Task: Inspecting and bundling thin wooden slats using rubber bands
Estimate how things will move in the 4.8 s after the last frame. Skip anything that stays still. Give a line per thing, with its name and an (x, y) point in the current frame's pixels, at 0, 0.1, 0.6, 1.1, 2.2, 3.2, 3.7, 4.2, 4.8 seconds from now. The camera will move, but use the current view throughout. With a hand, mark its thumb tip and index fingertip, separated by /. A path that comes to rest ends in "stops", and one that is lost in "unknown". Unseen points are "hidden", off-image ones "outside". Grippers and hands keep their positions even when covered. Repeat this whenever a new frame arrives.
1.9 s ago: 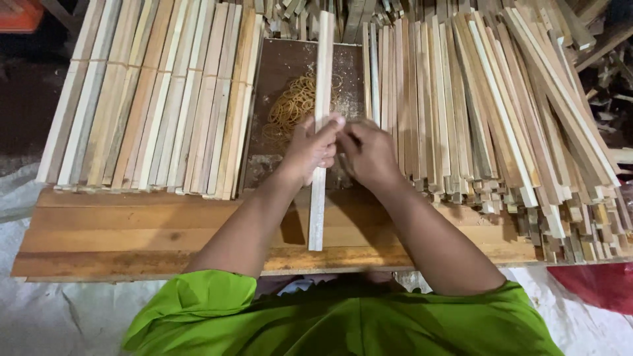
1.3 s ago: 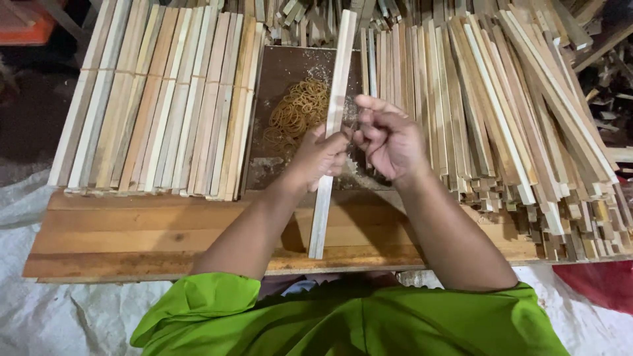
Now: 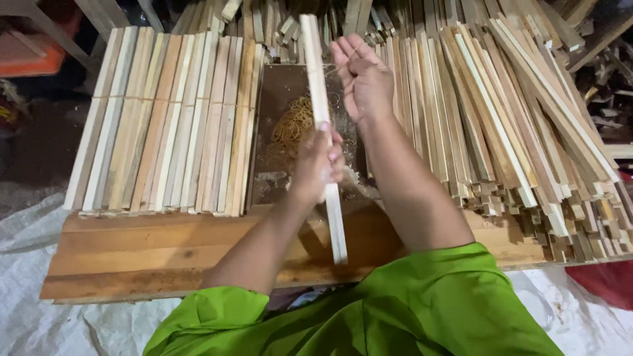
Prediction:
pair of pale pinkish wooden slats: (322, 133) (334, 139) (353, 149) (347, 149) (380, 143) (361, 145) (276, 114) (149, 122) (149, 115)
tan rubber band: (316, 70) (333, 66) (362, 75) (352, 98) (385, 133) (360, 142) (273, 93) (147, 102) (147, 100)
left hand: (324, 125)/(339, 142) (334, 134)/(349, 153) (356, 146)/(365, 168) (350, 141)/(362, 161) (365, 197)/(375, 204) (354, 192)/(364, 201) (292, 194)/(260, 168) (144, 188)/(127, 178) (137, 185)/(127, 179)
right hand: (348, 63)/(350, 38) (342, 43)/(353, 30) (358, 39)/(352, 41) (360, 64)/(343, 75) (401, 111)/(377, 114) (368, 136)/(365, 146) (273, 98)/(277, 89) (143, 103)/(160, 109) (149, 93)/(151, 96)

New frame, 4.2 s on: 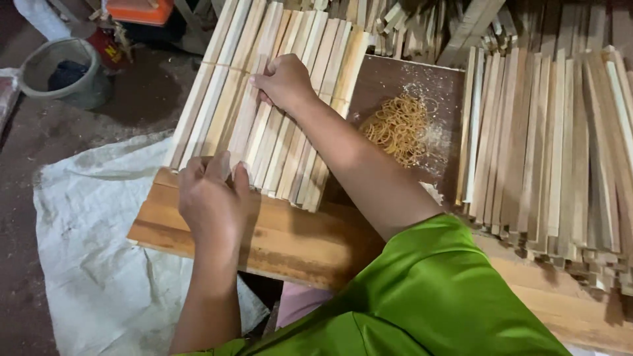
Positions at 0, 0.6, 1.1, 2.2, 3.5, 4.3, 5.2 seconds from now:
pair of yellow and white wooden slats: (471, 124) (471, 124) (471, 124) (483, 126) (475, 154) (473, 147) (450, 135)
left hand: (238, 165)/(224, 151) (231, 160)/(223, 152) (326, 171)/(317, 154) (449, 179)/(455, 175) (467, 178)/(448, 166) (470, 153)/(481, 155) (452, 134)/(467, 147)
right hand: (250, 79)/(266, 88) (257, 69)/(258, 72) (411, 190)/(422, 193) (456, 195)/(466, 199) (489, 220)/(474, 222) (450, 239)/(432, 245) (421, 252)/(429, 232)

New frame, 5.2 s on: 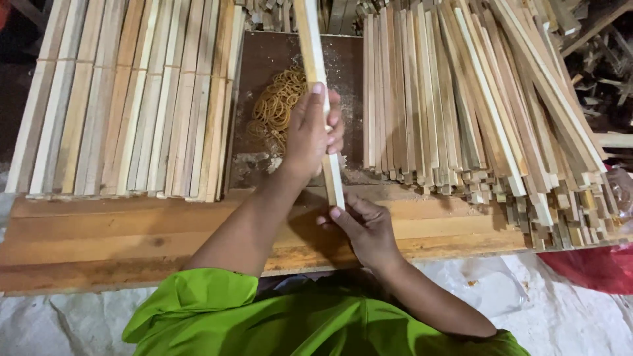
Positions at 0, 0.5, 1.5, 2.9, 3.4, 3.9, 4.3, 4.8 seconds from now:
pair of yellow and white wooden slats: (318, 89) (279, 97) (291, 101) (314, 104) (325, 108) (280, 92) (306, 100) (298, 96)
tan rubber band: hidden (328, 123) (327, 101) (383, 28) outside outside outside (290, 40)
left hand: (317, 87)/(338, 99) (279, 77)/(294, 93) (313, 95)/(310, 100) (318, 92)/(332, 109) (329, 105)/(339, 122) (280, 78)/(296, 91) (316, 94)/(325, 109) (304, 87)/(317, 105)
right hand: (325, 211)/(331, 191) (332, 127)/(336, 130) (342, 86)/(335, 89) (383, 25)/(387, 11) outside outside outside (280, 48)/(276, 64)

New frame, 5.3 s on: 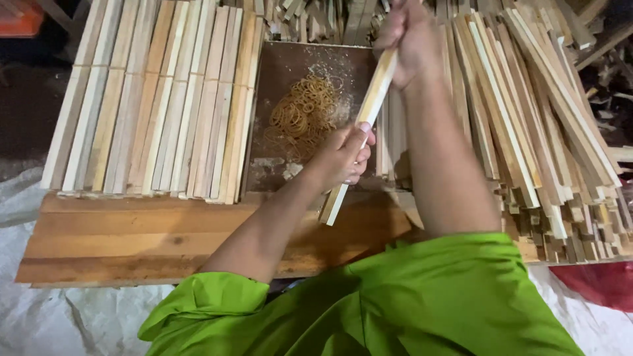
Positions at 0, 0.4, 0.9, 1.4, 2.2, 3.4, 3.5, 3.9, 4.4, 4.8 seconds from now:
pair of yellow and white wooden slats: (370, 111) (365, 97) (357, 97) (347, 96) (171, 101) (151, 98) stops
pair of light tan wooden slats: hidden hidden hidden hidden hidden hidden hidden (426, 94) (423, 102) (359, 104)
tan rubber band: (390, 47) (369, 86) (362, 82) (350, 82) (171, 74) (156, 75) stops
left hand: (366, 126)/(372, 145) (362, 120)/(371, 139) (355, 115)/(363, 127) (347, 113)/(356, 125) (166, 188)/(143, 173) (296, 155)/(281, 130) (358, 153)/(357, 130) (417, 161)/(414, 154) (418, 136)/(421, 138) (374, 121)/(378, 123)
right hand: (400, 5)/(397, 9) (390, 62)/(346, 75) (386, 69)/(342, 76) (366, 89)/(357, 92) (172, 75)/(176, 60) (344, 114)/(349, 86) (417, 120)/(430, 104) (427, 179)/(437, 162) (445, 182)/(455, 173) (413, 177)/(427, 168)

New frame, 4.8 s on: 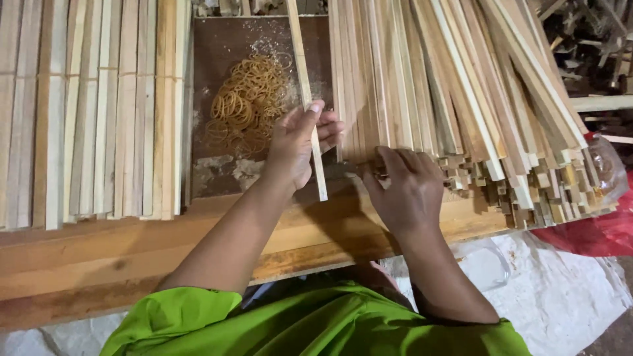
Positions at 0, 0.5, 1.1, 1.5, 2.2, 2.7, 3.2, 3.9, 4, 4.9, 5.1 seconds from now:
pair of light tan wooden slats: (305, 84) (316, 92) (315, 93) (312, 92) (317, 95) (316, 88) (260, 91) (241, 98) (245, 101) (306, 103) (306, 102)
tan rubber band: hidden hidden hidden hidden hidden hidden hidden hidden (283, 106) outside outside
left hand: (318, 104)/(324, 105) (324, 111)/(331, 108) (321, 103)/(331, 95) (316, 101)/(326, 94) (313, 108)/(328, 101) (312, 111)/(329, 105) (252, 77)/(280, 77) (222, 77)/(244, 87) (232, 76)/(252, 88) (303, 104)/(318, 120) (304, 102)/(315, 118)
right hand: (368, 162)/(381, 151) (412, 155)/(417, 146) (344, 178)/(349, 164) (337, 185)/(340, 170) (321, 210)/(334, 179) (319, 207)/(332, 172) (308, 223)/(314, 198) (282, 135)/(286, 132) (281, 122)/(287, 123) outside outside

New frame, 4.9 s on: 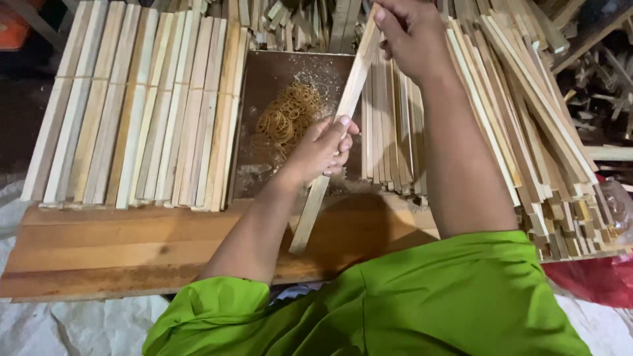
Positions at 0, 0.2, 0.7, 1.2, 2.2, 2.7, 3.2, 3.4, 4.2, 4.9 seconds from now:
pair of light tan wooden slats: (342, 124) (341, 124) (343, 120) (320, 121) (337, 124) (328, 121) (390, 97) (372, 100) (367, 98) (193, 108)
tan rubber band: (377, 18) (375, 20) (376, 20) (332, 35) (344, 45) (331, 62) (430, 25) (387, 66) (375, 72) (202, 86)
left hand: (345, 121)/(356, 136) (346, 120)/(353, 135) (346, 120)/(353, 135) (325, 110)/(340, 117) (343, 116)/(348, 128) (336, 113)/(347, 124) (365, 141)/(375, 156) (361, 135)/(369, 148) (361, 130)/(368, 146) (202, 190)/(181, 172)
right hand: (379, 12)/(368, 7) (376, 14)/(365, 8) (373, 10)/(377, 9) (350, 33)/(363, 43) (339, 14)/(330, 28) (330, 50)/(314, 70) outside (398, 32)/(384, 43) (390, 74)/(355, 74) (205, 80)/(213, 68)

